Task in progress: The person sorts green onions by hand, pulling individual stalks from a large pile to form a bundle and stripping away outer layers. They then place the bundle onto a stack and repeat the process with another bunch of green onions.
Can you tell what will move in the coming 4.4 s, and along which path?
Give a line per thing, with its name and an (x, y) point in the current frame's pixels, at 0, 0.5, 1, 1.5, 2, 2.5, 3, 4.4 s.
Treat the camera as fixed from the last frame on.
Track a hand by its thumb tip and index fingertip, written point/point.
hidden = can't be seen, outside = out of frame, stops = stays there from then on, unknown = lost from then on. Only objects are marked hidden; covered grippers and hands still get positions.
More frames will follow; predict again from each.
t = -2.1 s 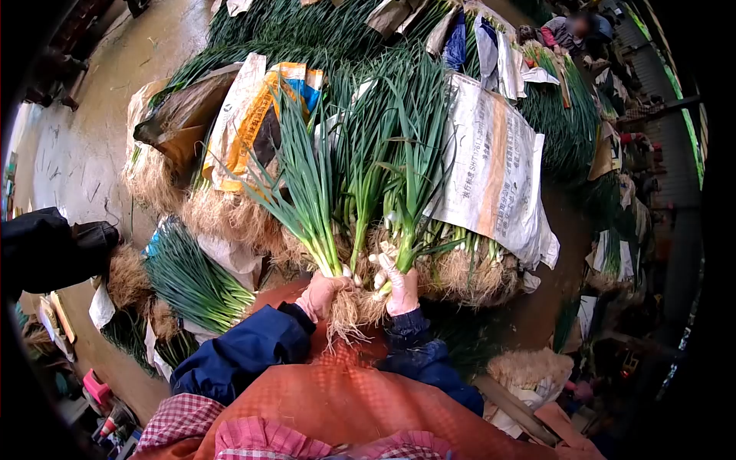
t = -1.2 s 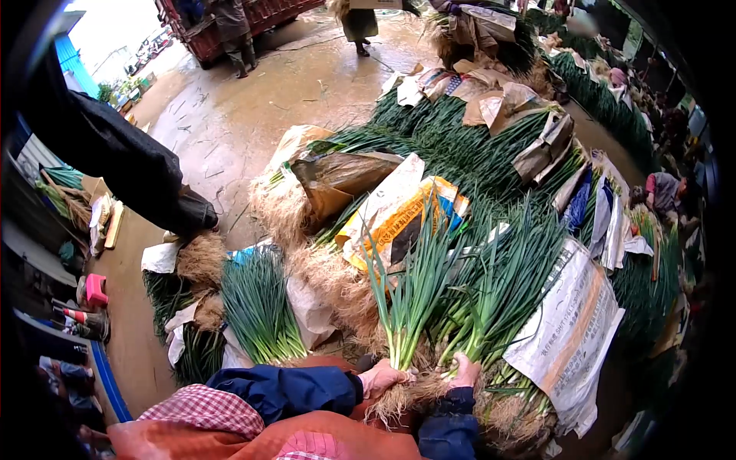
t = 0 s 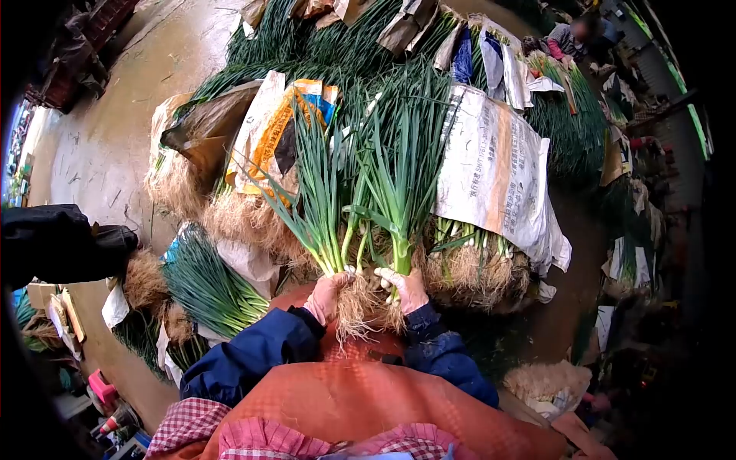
bundle of green onions with pale roots: (324, 230) (319, 227) (318, 232) (303, 206) (238, 190) (306, 215) (323, 225) (297, 230)
handful of leafy green onions: (403, 213) (397, 213) (406, 208) (520, 337) hidden hidden hidden hidden
small sprig of green onions: hidden hidden hidden hidden (311, 177) (345, 187) (376, 205) (367, 225)
left hand: (350, 274)/(358, 274) (340, 279)/(351, 280) (340, 288)/(352, 286) (315, 259)/(320, 243) (256, 225)/(261, 214) (336, 265)/(337, 256) (356, 276)/(357, 273) (324, 286)/(335, 281)
right hand: (384, 268)/(382, 268) (384, 269)/(378, 265) (382, 253)/(388, 249) (478, 368)/(487, 368) (371, 268)/(372, 268) (348, 233)/(347, 230) (394, 246)/(385, 246) (357, 264)/(351, 270)

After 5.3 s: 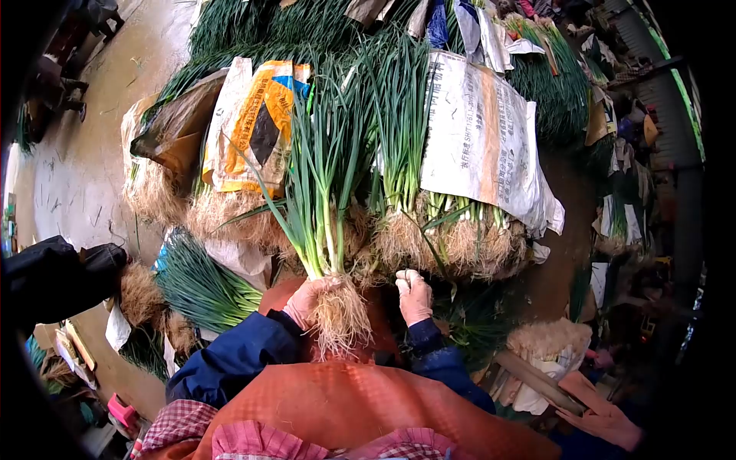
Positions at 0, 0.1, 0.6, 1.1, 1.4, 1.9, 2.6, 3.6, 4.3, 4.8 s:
bundle of green onions with pale roots: (319, 219) (313, 219) (333, 218) (348, 207) (326, 209) (351, 224) (336, 224) (317, 211) (319, 211) (336, 209)
handful of thin green onions: (403, 167) (403, 167) (388, 188) (391, 176) (400, 194) (397, 203) (376, 200) (390, 203) (389, 191) (435, 209)
left hand: (330, 281)/(339, 276) (324, 280)/(335, 277) (358, 280)/(365, 279) (375, 264)/(379, 265) (350, 264)/(351, 260) (386, 287)/(389, 276) (363, 300)/(367, 288) (328, 267)/(337, 265) (336, 273)/(347, 265) (341, 265)/(352, 253)
right hand: (402, 276)/(402, 273) (412, 236)/(418, 227) (376, 250)/(376, 251) (396, 227)/(401, 230) (387, 237)/(389, 244) (404, 258)/(397, 257) (375, 252)/(365, 251) (383, 239)/(369, 235) (387, 222)/(386, 229) (420, 229)/(409, 235)

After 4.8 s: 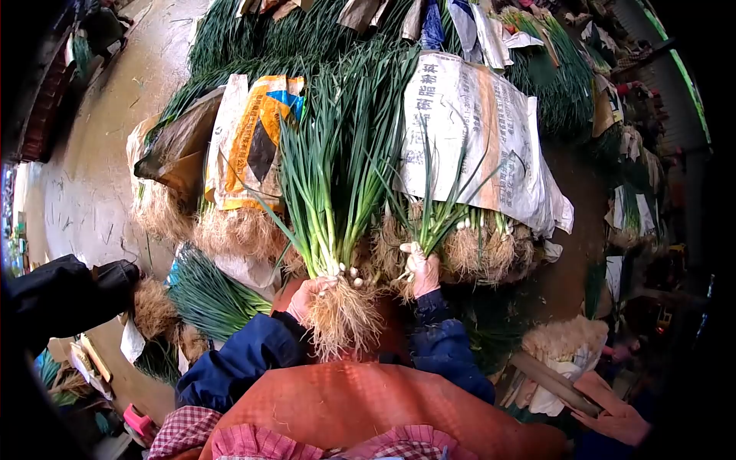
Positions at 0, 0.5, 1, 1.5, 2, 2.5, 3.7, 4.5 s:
bundle of green onions with pale roots: (325, 227) (328, 221) (305, 219) (303, 233) (317, 227) (285, 220) (313, 216) (318, 230)
handful of thin green onions: (432, 219) (405, 215) (367, 195) (367, 219) (388, 209) (356, 185) (437, 236) (367, 222)
left hand: (332, 282)/(343, 270) (338, 279)/(348, 276) (336, 299)/(348, 293) (337, 292)/(349, 288) (325, 294)/(341, 285) (296, 287)/(307, 275) (332, 269)/(342, 262) (334, 291)/(340, 285)
right hand: (414, 241)/(404, 247) (385, 252)/(374, 260) (357, 255)/(358, 254) (364, 267)/(361, 270) (378, 253)/(373, 254) (344, 224)/(352, 228) (407, 262)/(400, 260) (350, 265)/(349, 250)

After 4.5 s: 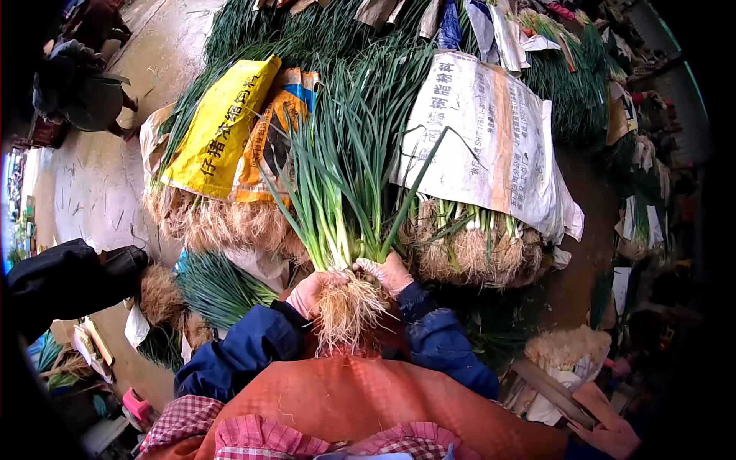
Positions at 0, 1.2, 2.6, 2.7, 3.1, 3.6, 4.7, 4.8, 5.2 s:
bundle of green onions with pale roots: (328, 224) (315, 223) (308, 216) (302, 215) (316, 227) (314, 219) (290, 222) (292, 225) (314, 228)
handful of thin green onions: (377, 219) (446, 247) (370, 161) (379, 170) (368, 202) (526, 334) hidden hidden hidden
handful of dark-leaved green onions: hidden hidden hidden hidden hidden hidden (382, 146) (386, 146) (407, 196)
left hand: (341, 286)/(347, 280) (332, 279)/(345, 270) (306, 281)/(319, 278) (304, 280)/(323, 270) (331, 282)/(340, 278) (309, 272)/(335, 261) (295, 291)/(311, 275) (296, 291)/(310, 278) (326, 288)/(342, 276)
right hand: (358, 260)/(359, 245) (416, 276)/(405, 274) (356, 204)/(367, 209) (364, 212)/(369, 215) (357, 246)/(354, 244) (481, 362)/(481, 360) (368, 189)/(371, 190) (366, 186)/(371, 188) (399, 240)/(391, 249)

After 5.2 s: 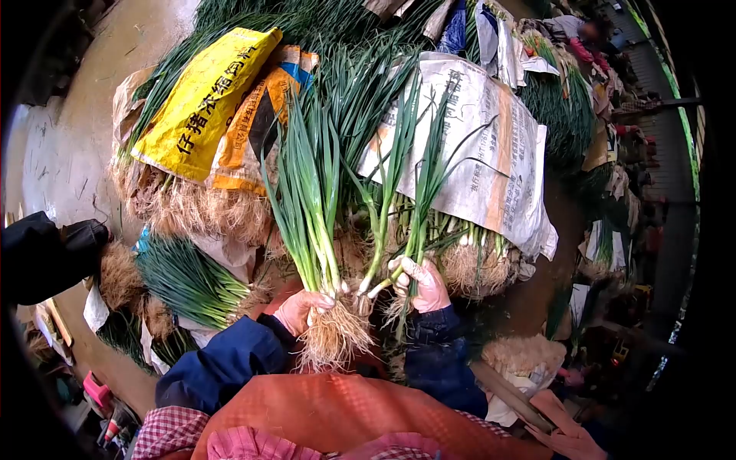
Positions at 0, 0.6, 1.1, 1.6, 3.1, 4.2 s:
bundle of green onions with pale roots: (314, 236) (329, 241) (347, 247) (319, 252) (289, 269) hidden
handful of dark-leaved green onions: (421, 213) (401, 228) (413, 220) (377, 218) (380, 233) (488, 359)
left hand: (326, 303)/(342, 290) (349, 302)/(359, 293) (369, 306)/(380, 298) (347, 312)/(355, 306) (319, 317)/(343, 309) unknown
right hand: (409, 259)/(398, 266) (393, 280)/(389, 275) (408, 272)/(395, 266) (366, 279)/(357, 277) (364, 285)/(352, 276) (464, 375)/(471, 376)

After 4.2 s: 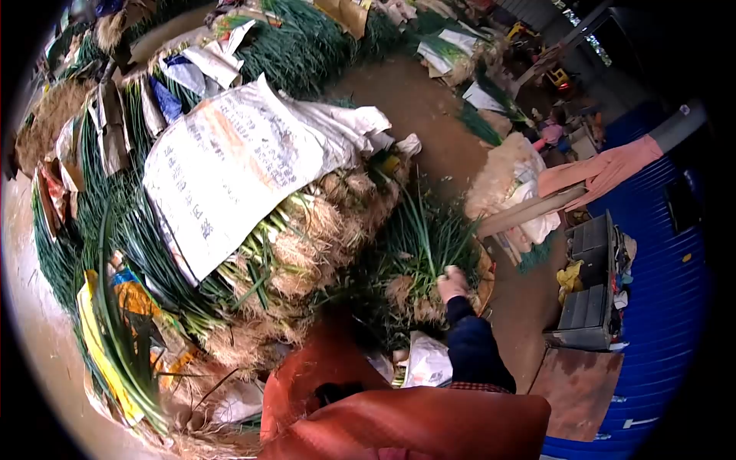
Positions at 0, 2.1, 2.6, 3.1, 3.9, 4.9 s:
bundle of green onions with pale roots: hidden hidden hidden (191, 350) (202, 352) (210, 362)
handful of thick green onions: hidden (181, 253) (206, 248) (211, 272) (209, 282) (217, 288)
right hand: (437, 280)/(444, 273) (217, 274)/(219, 252) (244, 278)/(247, 260) (235, 327)/(238, 324) (267, 327)/(266, 330) (255, 327)/(257, 327)

